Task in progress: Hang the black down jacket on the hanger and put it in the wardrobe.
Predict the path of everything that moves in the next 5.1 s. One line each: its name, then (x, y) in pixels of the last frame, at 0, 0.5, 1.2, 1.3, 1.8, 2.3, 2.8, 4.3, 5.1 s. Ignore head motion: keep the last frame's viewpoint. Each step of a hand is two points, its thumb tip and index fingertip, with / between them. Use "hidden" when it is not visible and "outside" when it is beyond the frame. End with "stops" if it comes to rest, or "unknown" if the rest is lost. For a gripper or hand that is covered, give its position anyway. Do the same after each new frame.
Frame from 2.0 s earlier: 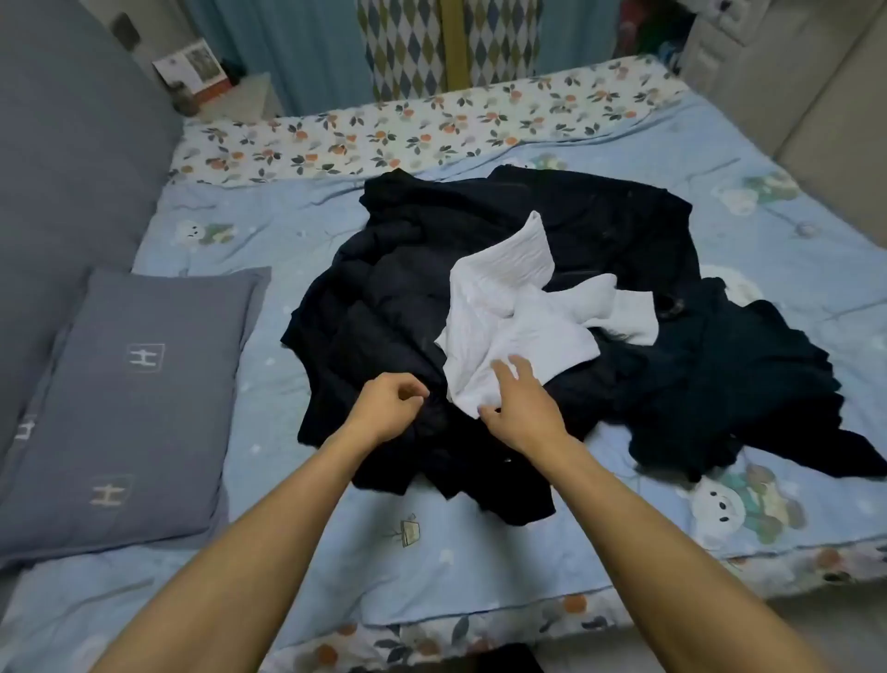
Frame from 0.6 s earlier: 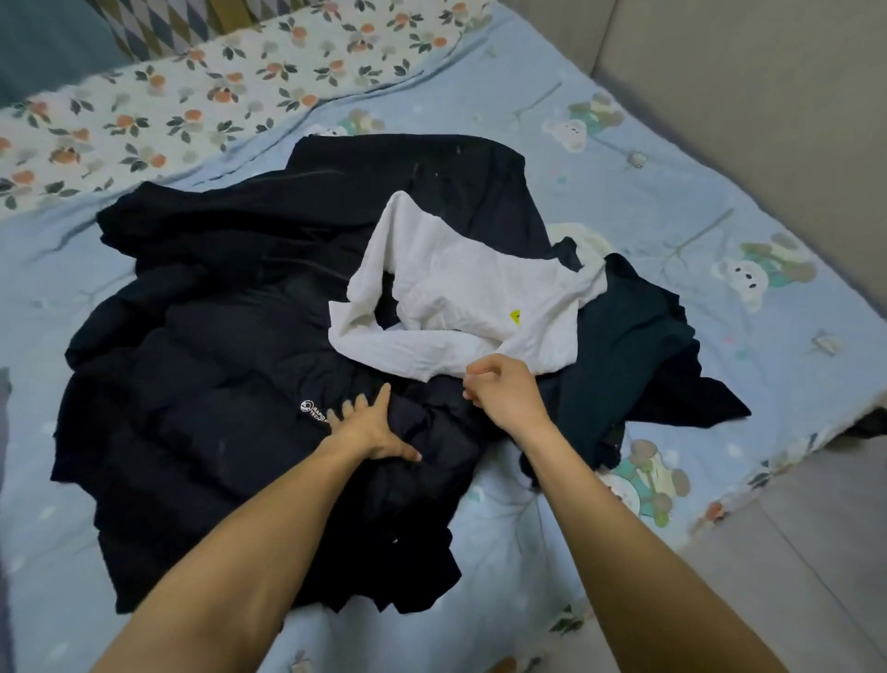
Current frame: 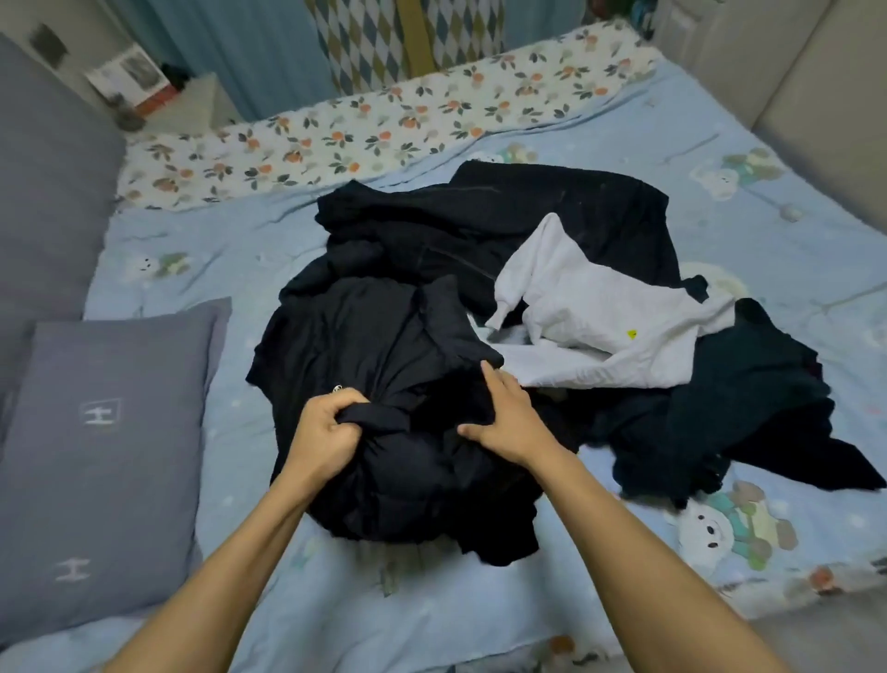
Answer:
black down jacket: (395, 409) (346, 460) (257, 473) (233, 459) (184, 456) (221, 485) (188, 528) (268, 671) (340, 514)
left hand: (352, 432)/(376, 426) (187, 538)/(207, 477) outside outside outside outside outside (112, 539)/(114, 513) (337, 468)/(319, 437)
right hand: (458, 427)/(483, 362) (285, 422)/(292, 422) (221, 388)/(203, 393) (217, 371)/(214, 373) (131, 345)/(155, 333) (111, 444)/(161, 418) (185, 480)/(172, 472) (318, 535)/(323, 493) (358, 467)/(366, 435)

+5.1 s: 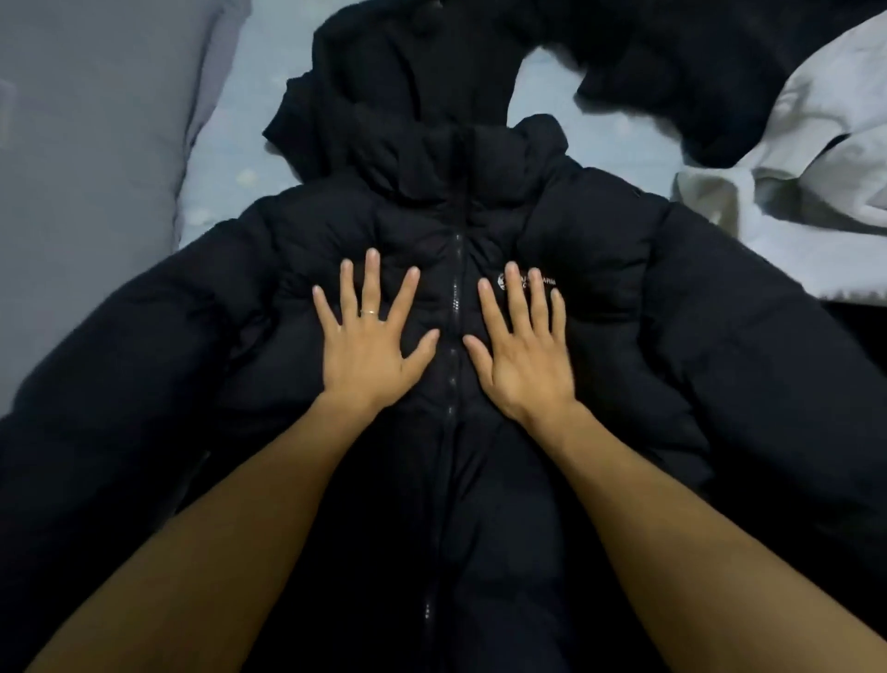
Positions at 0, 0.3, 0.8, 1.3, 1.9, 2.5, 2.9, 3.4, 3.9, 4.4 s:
black down jacket: (450, 409) (450, 409) (507, 484) outside (653, 552) (401, 548) (272, 631) hidden hidden hidden
left hand: (432, 332)/(407, 270) (462, 362)/(431, 307) (632, 431)/(605, 367) outside outside outside outside outside unknown
right hand: (469, 341)/(488, 290) (518, 375)/(522, 317) (833, 534)/(860, 445) outside outside outside outside outside unknown

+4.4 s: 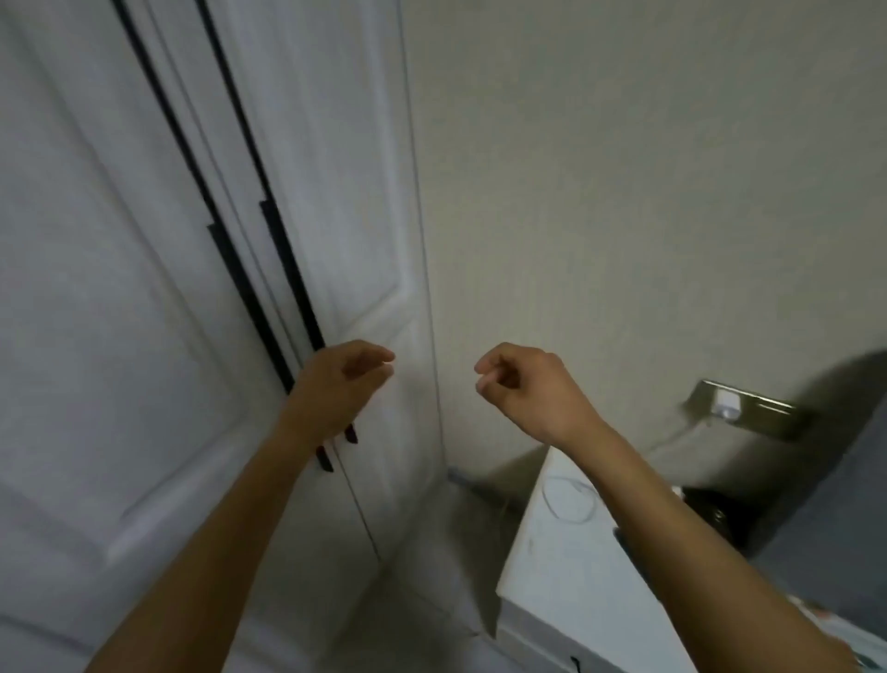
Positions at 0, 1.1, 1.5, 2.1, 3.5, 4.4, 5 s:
right white wardrobe door: (346, 250) (324, 159) (457, 167) (523, 121) outside stops
left white wardrobe door: (139, 361) (139, 361) (139, 361) (139, 361) (53, 338) outside hidden
left hand: (391, 369)/(394, 360) (221, 252)/(236, 246) (363, 231)/(371, 226) (454, 216)/(468, 215) (331, 363)/(330, 331) outside (81, 370)/(98, 398)
right hand: (481, 382)/(476, 375) (270, 205)/(260, 170) (431, 203)/(456, 176) (557, 188)/(554, 200) (483, 336)/(478, 340) (398, 514)/(401, 516) (294, 347)/(287, 354)

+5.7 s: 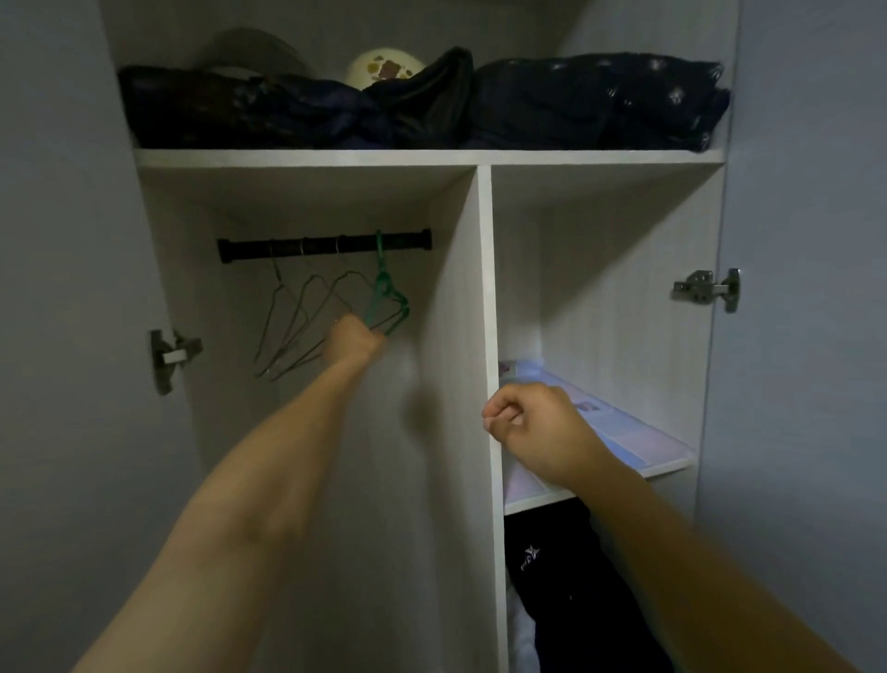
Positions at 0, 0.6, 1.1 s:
green plastic hanger: (385, 294) (394, 288) outside
left hand: (378, 335)/(366, 343) (385, 304)/(386, 323) outside
right hand: (496, 417)/(488, 423) (531, 435)/(517, 443) outside

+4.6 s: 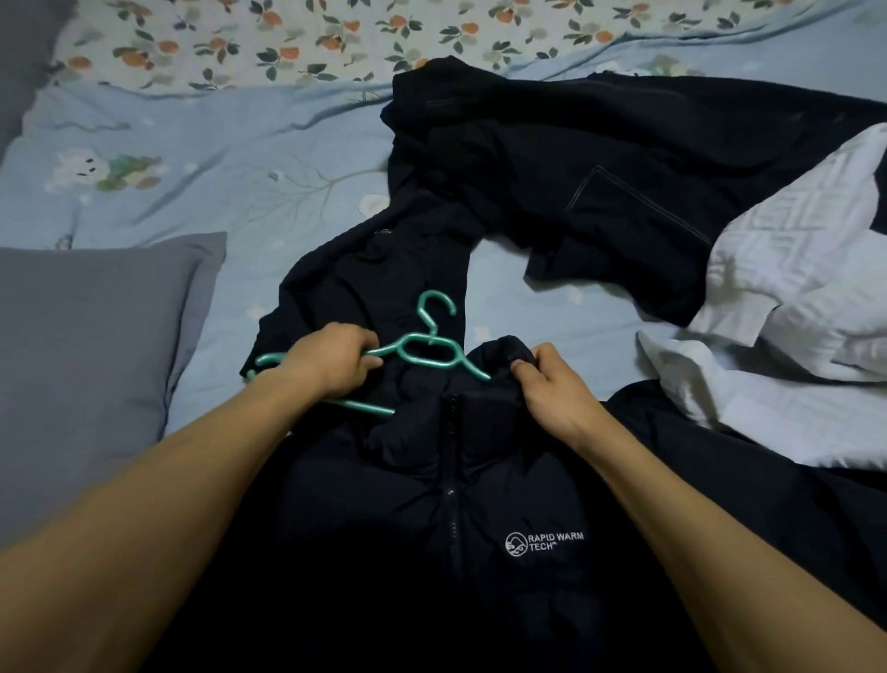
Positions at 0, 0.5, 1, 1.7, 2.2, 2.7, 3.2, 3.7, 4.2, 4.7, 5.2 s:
black down jacket: (450, 548) (466, 562) (468, 595) (458, 592) (458, 582) (466, 585) (459, 590) outside outside hidden hidden
green plastic hanger: (423, 355) (481, 367) (433, 389) (405, 393) (518, 352) (518, 355) (497, 361) (406, 481) hidden hidden hidden
left hand: (382, 355)/(377, 353) (399, 393)/(409, 382) (367, 471)/(376, 475) (321, 407)/(336, 398) (347, 373)/(374, 369) (417, 423)/(389, 397) (394, 444)/(390, 432) (339, 573)/(302, 519) unknown
right hand: (515, 354)/(518, 372) (495, 362)/(493, 354) (423, 392)/(411, 392) (462, 408)/(421, 406) (449, 420)/(446, 421) (472, 390)/(471, 388) (484, 383)/(491, 372) (414, 467)/(411, 459) unknown

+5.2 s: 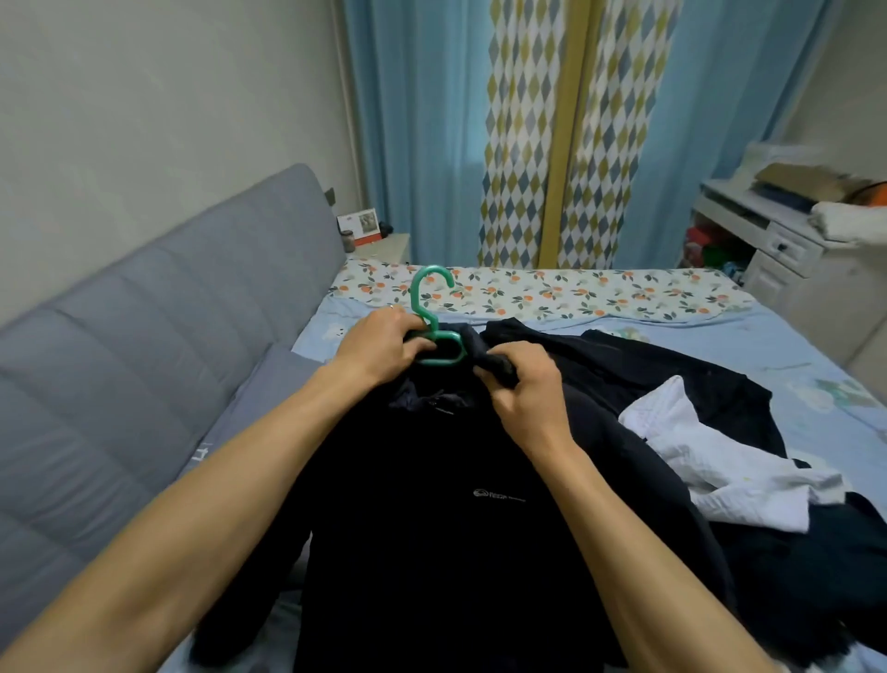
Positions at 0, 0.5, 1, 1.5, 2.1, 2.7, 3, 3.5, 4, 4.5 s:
black down jacket: (443, 527) (444, 510) (433, 486) (423, 473) (287, 456) outside outside (345, 566) outside hidden
green plastic hanger: (438, 340) (439, 328) (435, 314) (427, 272) (246, 240) (40, 366) outside (81, 293) outside hidden
left hand: (431, 343)/(425, 339) (424, 323)/(424, 306) (354, 290)/(341, 334) (372, 315)/(345, 303) (186, 286)/(171, 283) (47, 513)/(33, 460) (45, 496)/(16, 526) (268, 343)/(246, 353) outside unknown
right hand: (473, 373)/(485, 370) (504, 358)/(515, 364) (524, 311)/(528, 347) (526, 258)/(528, 303) (345, 260)/(375, 260) (189, 341)/(209, 326) (198, 480)/(237, 491) (304, 383)/(324, 389) (125, 519)/(225, 481) unknown

